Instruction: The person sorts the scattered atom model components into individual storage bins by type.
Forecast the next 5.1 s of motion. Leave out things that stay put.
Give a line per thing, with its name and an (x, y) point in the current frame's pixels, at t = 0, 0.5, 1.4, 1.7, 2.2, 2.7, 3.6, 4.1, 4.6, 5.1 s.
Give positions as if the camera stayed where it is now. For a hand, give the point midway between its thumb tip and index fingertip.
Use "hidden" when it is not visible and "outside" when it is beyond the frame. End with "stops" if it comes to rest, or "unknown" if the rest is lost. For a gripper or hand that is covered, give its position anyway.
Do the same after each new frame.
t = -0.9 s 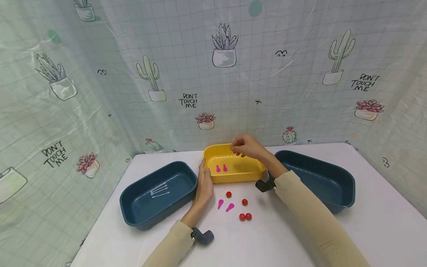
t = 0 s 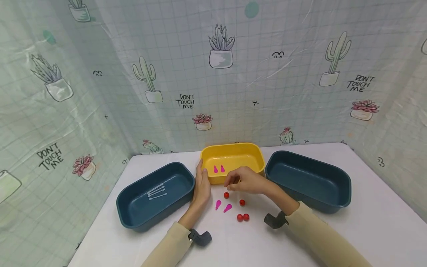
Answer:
pink plastic model peg: (228, 208) (228, 208) (227, 209) (227, 209) (228, 209) (226, 205) (226, 191) (227, 187) (228, 180) (230, 174)
right hand: (225, 189) (226, 206) (225, 209) (226, 210) (227, 211) (226, 206) (224, 192) (224, 189) (224, 182) (225, 171)

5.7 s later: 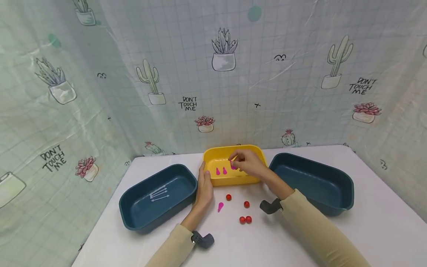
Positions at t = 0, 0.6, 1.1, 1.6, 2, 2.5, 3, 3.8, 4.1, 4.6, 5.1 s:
right hand: (229, 163) (231, 161) (229, 162) (230, 163) (229, 166) (228, 168) (228, 168) (228, 166) (228, 164) (231, 167) (226, 187)

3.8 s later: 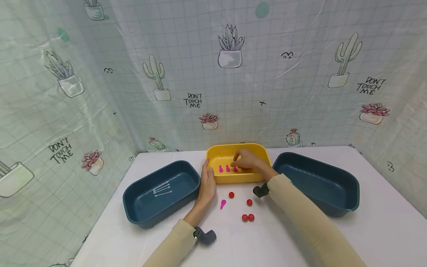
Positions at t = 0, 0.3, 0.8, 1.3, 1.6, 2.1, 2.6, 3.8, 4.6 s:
pink plastic model peg: (223, 204) (223, 204) (223, 204) (223, 204) (223, 204) (223, 204) (223, 204) (226, 206) (227, 196)
right hand: (231, 164) (232, 161) (234, 165) (229, 184) (226, 195) (222, 201) (222, 204) (225, 207) (226, 195)

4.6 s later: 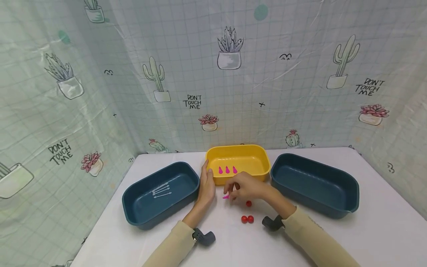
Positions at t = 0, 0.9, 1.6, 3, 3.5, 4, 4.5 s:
pink plastic model peg: (226, 197) (232, 177) (240, 163) (242, 169) stops
right hand: (225, 196) (228, 177) (236, 161) (239, 165) (238, 167) (238, 166) (243, 158)

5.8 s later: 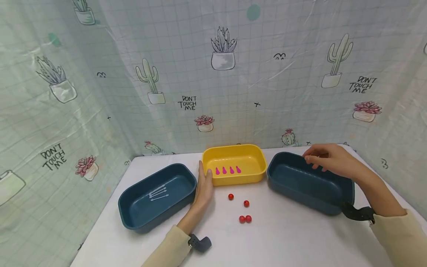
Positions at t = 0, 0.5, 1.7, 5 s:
small red ball: (231, 197) (231, 197) (231, 197) (255, 173)
left hand: (203, 165) (205, 172) (226, 189) (255, 174)
right hand: (304, 158) (335, 157) (328, 166) (330, 165)

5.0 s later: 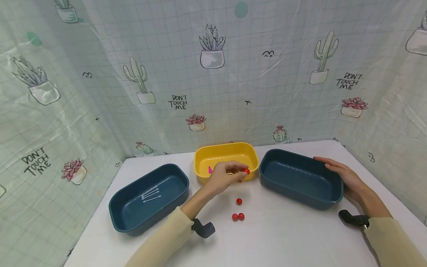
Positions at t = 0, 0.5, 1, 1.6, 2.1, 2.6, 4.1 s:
small red ball: (247, 171) (264, 164) (283, 161) (296, 168) (299, 173) (297, 180) (298, 187)
left hand: (246, 172) (265, 165) (283, 162) (296, 169) (300, 175) (299, 180) (302, 173)

